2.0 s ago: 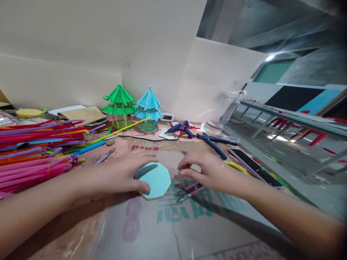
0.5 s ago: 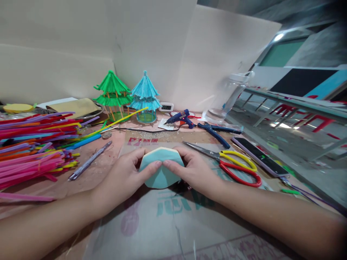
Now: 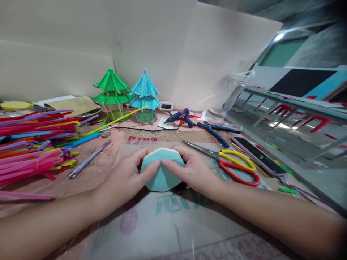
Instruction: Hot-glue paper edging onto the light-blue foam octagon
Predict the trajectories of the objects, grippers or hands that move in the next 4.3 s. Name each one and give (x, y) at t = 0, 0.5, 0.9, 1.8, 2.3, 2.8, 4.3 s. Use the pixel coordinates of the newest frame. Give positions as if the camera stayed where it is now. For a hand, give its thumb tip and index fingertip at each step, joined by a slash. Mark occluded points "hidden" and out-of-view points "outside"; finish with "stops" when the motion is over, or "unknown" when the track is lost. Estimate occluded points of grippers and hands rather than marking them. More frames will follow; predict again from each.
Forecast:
left hand: (161, 160)/(156, 167) (161, 162)/(162, 163) (164, 168)/(162, 172) (161, 158)/(159, 162) (156, 159)/(159, 142) (161, 179)/(157, 167) (159, 179)/(152, 175)
right hand: (161, 161)/(166, 163) (161, 161)/(165, 160) (163, 160)/(170, 163) (166, 155)/(164, 160) (163, 158)/(163, 143) (166, 169)/(160, 160) (167, 169)/(160, 158)

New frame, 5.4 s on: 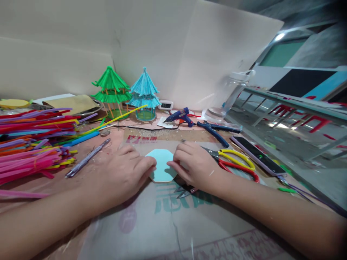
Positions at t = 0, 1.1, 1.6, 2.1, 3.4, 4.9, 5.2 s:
scissors with red and yellow handles: (223, 158) (223, 158) (223, 158) (223, 158) (223, 158) (190, 145) (187, 141)
left hand: (150, 170)/(150, 167) (201, 185)/(196, 153) (168, 206)/(167, 181) unknown
right hand: (169, 161)/(176, 166) (171, 168)/(170, 172) (168, 168)/(165, 171) (168, 165)/(167, 169) (179, 155)/(172, 154) (177, 134)/(174, 131) (221, 139)/(210, 140)

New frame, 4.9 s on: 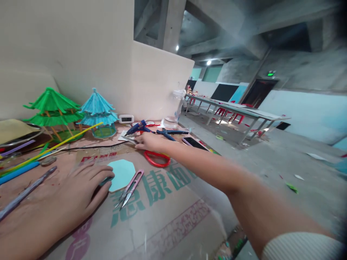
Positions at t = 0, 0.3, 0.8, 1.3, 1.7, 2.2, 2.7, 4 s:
light-blue and white foam octagon: (119, 175) (119, 175) (119, 175) (119, 175) (119, 175) (119, 175) (116, 178) (115, 169)
pink thread snips: (130, 188) (130, 188) (130, 188) (130, 188) (131, 193) (165, 161) (170, 161) (170, 161)
left hand: (111, 183)/(115, 178) (111, 184)/(115, 178) (112, 184)/(115, 178) (111, 185)/(114, 182) (116, 194)/(119, 174) (108, 197)/(119, 184) (115, 193)/(119, 184) (105, 174)/(112, 174)
right hand: (136, 146)/(134, 143) (167, 143)/(162, 145) (191, 169)/(177, 168) (146, 206)/(139, 214) (135, 201)/(123, 190) (162, 161)/(157, 159) (123, 195)/(119, 181) (126, 171)/(128, 169)

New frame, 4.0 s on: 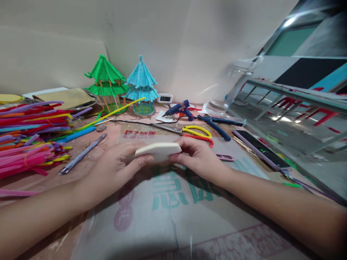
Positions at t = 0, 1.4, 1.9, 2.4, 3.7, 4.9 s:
light-blue and white foam octagon: (158, 151) (158, 164) (155, 166) (152, 165) (162, 160) (163, 166)
left hand: (150, 154)/(155, 155) (158, 185)/(159, 160) (159, 188)/(153, 156) (151, 159)/(147, 127) (147, 162)/(153, 162) (155, 156)/(145, 168)
right hand: (169, 156)/(171, 154) (174, 164)/(158, 159) (174, 185)/(159, 174) (173, 151)/(166, 137) (174, 162)/(161, 158) (170, 148)/(176, 161)

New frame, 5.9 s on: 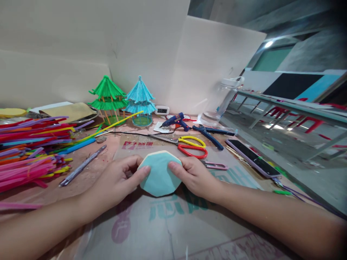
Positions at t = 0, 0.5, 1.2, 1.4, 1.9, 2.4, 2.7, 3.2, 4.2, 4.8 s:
light-blue and white foam octagon: (160, 173) (158, 170) (157, 172) (157, 174) (157, 176) (151, 159) (151, 160) (154, 169) stops
pink thread snips: (214, 166) (214, 166) (214, 166) (214, 166) (214, 166) (206, 165) (201, 164) (186, 147) (178, 164) (178, 164)
left hand: (152, 168)/(141, 181) (152, 170)/(147, 173) (147, 175)/(150, 176) (143, 174)/(150, 177) (142, 177)/(153, 179) (150, 160)/(147, 155) (150, 161)/(147, 156) (150, 172)/(150, 166) (149, 172)/(152, 174) (149, 172)/(152, 173)
right hand: (168, 164)/(172, 179) (165, 166)/(169, 174) (163, 174)/(155, 170) (165, 172)/(154, 168) (168, 171)/(155, 166) (189, 164)/(186, 158) (205, 166)/(205, 171) (191, 150)/(175, 141) (186, 167)/(169, 158) (185, 168)/(168, 157)

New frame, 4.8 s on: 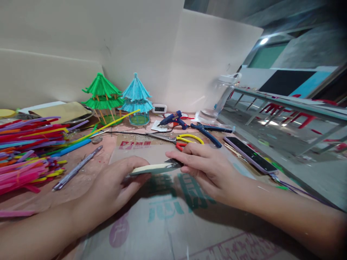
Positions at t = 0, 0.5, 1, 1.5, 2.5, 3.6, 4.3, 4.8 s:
pink thread snips: (177, 164) (175, 165) (175, 166) (177, 162) (187, 143) (185, 147) stops
left hand: (146, 173)/(151, 173) (146, 175)/(150, 175) (147, 175)/(152, 175) (147, 173)/(150, 167) (151, 187)/(155, 170) (128, 164)/(131, 172) (145, 170)/(143, 171) (144, 177)/(144, 179)
right hand: (184, 167)/(166, 157) (185, 168)/(166, 160) (185, 170)/(166, 159) (184, 162)/(167, 151) (186, 140)/(181, 134) (152, 189)/(152, 180) (161, 165)/(160, 167) (180, 127)/(184, 116)

